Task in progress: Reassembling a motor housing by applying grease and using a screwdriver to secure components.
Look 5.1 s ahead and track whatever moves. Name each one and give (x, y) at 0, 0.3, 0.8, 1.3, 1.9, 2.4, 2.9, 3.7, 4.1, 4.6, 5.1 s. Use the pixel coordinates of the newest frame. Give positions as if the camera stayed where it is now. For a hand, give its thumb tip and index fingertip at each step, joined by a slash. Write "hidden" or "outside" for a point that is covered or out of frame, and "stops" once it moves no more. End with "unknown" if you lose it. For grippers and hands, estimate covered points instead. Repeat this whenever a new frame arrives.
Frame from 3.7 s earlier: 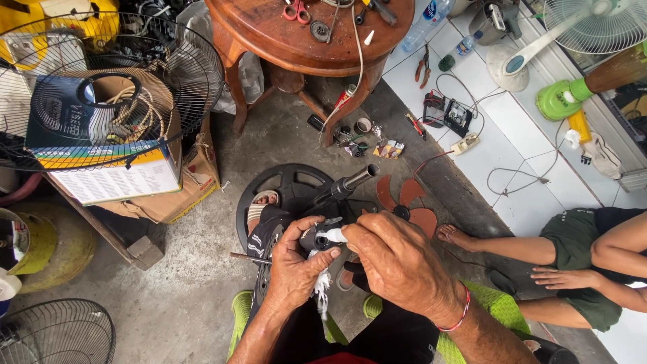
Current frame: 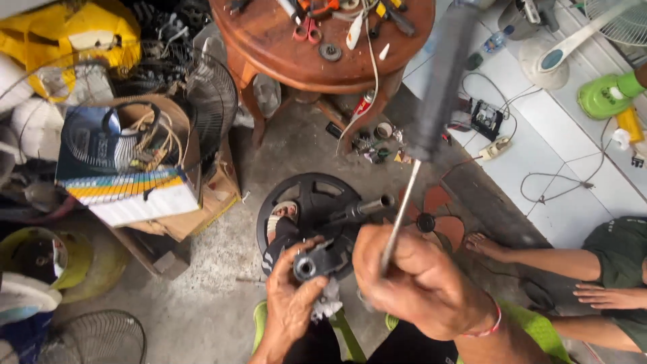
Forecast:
black plastic motor gear housing: (317, 263) (323, 276) (329, 275) (335, 279) (332, 276) (334, 281) (330, 277) (326, 280) (330, 280) (327, 281) (329, 286)
black-handled screwdriver: (425, 142) (444, 249) (421, 264) (449, 256) (427, 261) (426, 260) (449, 295) (415, 288) (440, 300) (415, 312) (434, 315)
left hand: (324, 281)/(312, 246) (338, 293)/(325, 257) (345, 290)/(332, 256) (348, 292)/(335, 257) (351, 293)/(340, 257) (351, 297)/(340, 258) (347, 293)/(330, 259) (346, 296)/(334, 260) (346, 298)/(332, 260) (342, 297)/(332, 261) (339, 302)/(331, 262)
right hand: (379, 283)/(379, 283) (360, 284)/(353, 280) (350, 280)/(343, 273) (358, 273)/(352, 270) (350, 280)/(348, 276) (353, 280)/(349, 277) (362, 292)/(357, 279) (348, 286)/(347, 280) (363, 297)/(352, 288) (352, 295)/(348, 299) (350, 306)/(347, 296)

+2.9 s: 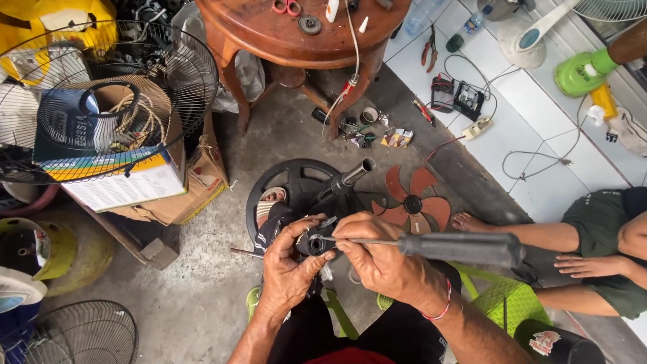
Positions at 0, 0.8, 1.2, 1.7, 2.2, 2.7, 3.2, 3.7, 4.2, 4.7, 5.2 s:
black-handled screwdriver: (425, 245) (395, 242) (417, 251) (394, 264) (412, 264) (459, 285) (403, 294) (389, 300) (396, 284) (400, 282) (452, 296)
left hand: (333, 254)/(316, 224) (332, 257)/(320, 225) (331, 258)/(318, 225) (328, 257)/(318, 226) (324, 260)/(317, 226) (331, 258)/(320, 227) (321, 265)/(316, 229) (324, 265)/(320, 229) (323, 266)/(319, 229) (320, 266)/(316, 229) (322, 257)/(310, 230)
right hand: (343, 245)/(339, 235) (331, 243)/(331, 238) (345, 252)/(335, 244) (334, 251)/(332, 256) (332, 260)/(330, 251) (346, 265)/(345, 257) (327, 272)/(322, 261) (330, 274)/(318, 262) (330, 272)/(321, 262) (325, 266)/(323, 260) (337, 268)/(334, 258)

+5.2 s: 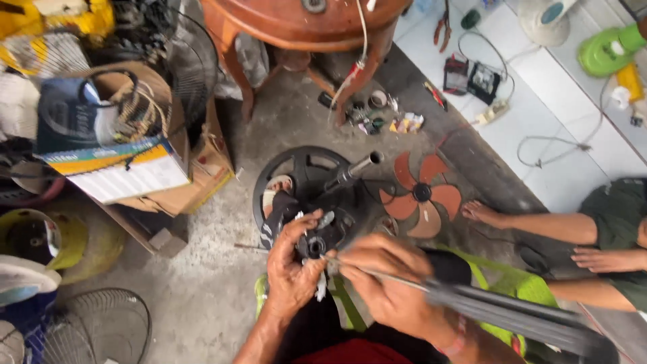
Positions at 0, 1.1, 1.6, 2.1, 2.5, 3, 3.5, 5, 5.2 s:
black plastic motor gear housing: (317, 243) (270, 216) (270, 220) (313, 236) (312, 232) (308, 236) (319, 241) stops
black-handled screwdriver: (465, 299) (328, 328) (343, 300) (322, 290) (333, 298) (456, 309) (453, 295) (430, 279) (447, 275)
white tissue piece: (321, 286) hidden (343, 274) (320, 259) (317, 259) (300, 260) (316, 266) (322, 264) (322, 263)
left hand: (327, 252)/(314, 224) (270, 227)/(263, 216) (281, 229)/(260, 211) (325, 256)/(315, 219) (319, 258)/(312, 219) (310, 252)/(306, 220) (325, 258)/(319, 225) stops
right hand: (342, 267)/(339, 256) (307, 284)/(324, 280) (347, 272)/(362, 281) (318, 247)/(339, 255) (343, 254)/(338, 268) (394, 266)/(364, 255) (358, 274)/(368, 266) (335, 270)/(341, 264) (349, 263)/(358, 255)

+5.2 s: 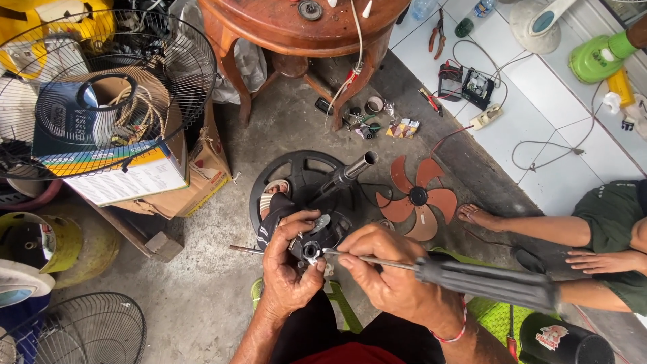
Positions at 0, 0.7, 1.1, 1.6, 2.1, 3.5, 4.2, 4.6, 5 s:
black plastic motor gear housing: (313, 245) (313, 243) (314, 246) (316, 245) (316, 249) (304, 240) (297, 222) (295, 224) (298, 229)
black-handled screwdriver: (440, 272) (458, 276) (424, 284) (443, 274) (424, 287) (479, 318) outside (282, 353) (346, 219)
white tissue piece: hidden hidden hidden hidden hidden hidden (285, 311) (295, 312) (325, 253)
left hand: (323, 259)/(312, 228) (323, 258)/(311, 227) (330, 262)/(315, 229) (331, 261)/(316, 229) (330, 260)/(319, 231) (321, 249)/(301, 226) (301, 231)/(293, 212) (303, 236)/(295, 214) (308, 243)/(294, 215)
right hand: (344, 261)/(352, 253) (347, 263)/(353, 258) (333, 263)/(338, 261) (347, 267)/(349, 261) (333, 268)/(337, 266) (378, 277)/(376, 276) (285, 324)/(278, 310) (312, 318)/(311, 314) (335, 262)/(329, 255)

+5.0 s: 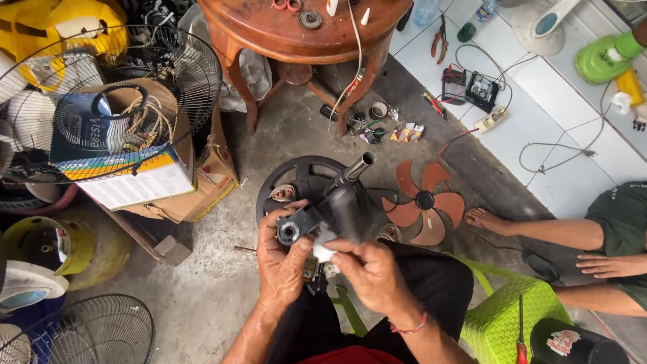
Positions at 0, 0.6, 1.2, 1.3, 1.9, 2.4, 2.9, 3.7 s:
black plastic motor gear housing: (297, 226) (289, 228) (307, 234) (306, 243) (300, 244) (304, 238) (307, 238) (315, 237)
black-handled screwdriver: (346, 217) (352, 206) (347, 213) (317, 231) (295, 233) (455, 244) (436, 240) (438, 262)
white tissue piece: (323, 250) (325, 245) (342, 248) (334, 257) (324, 261) (319, 258) (322, 258) (327, 254)
left hand: (306, 240)/(293, 214) (308, 235)/(281, 216) (324, 242)/(305, 221) (325, 247)/(310, 222) (316, 253)/(308, 221) (320, 251)/(310, 222) (324, 252)/(313, 223) (333, 253)/(322, 222)
right hand: (335, 260)/(329, 253) (361, 226)/(364, 228) (376, 243)/(375, 239) (345, 249)/(343, 245) (327, 246)/(316, 238) (392, 241)/(371, 239) (373, 243)/(356, 243) (367, 259)/(359, 251)

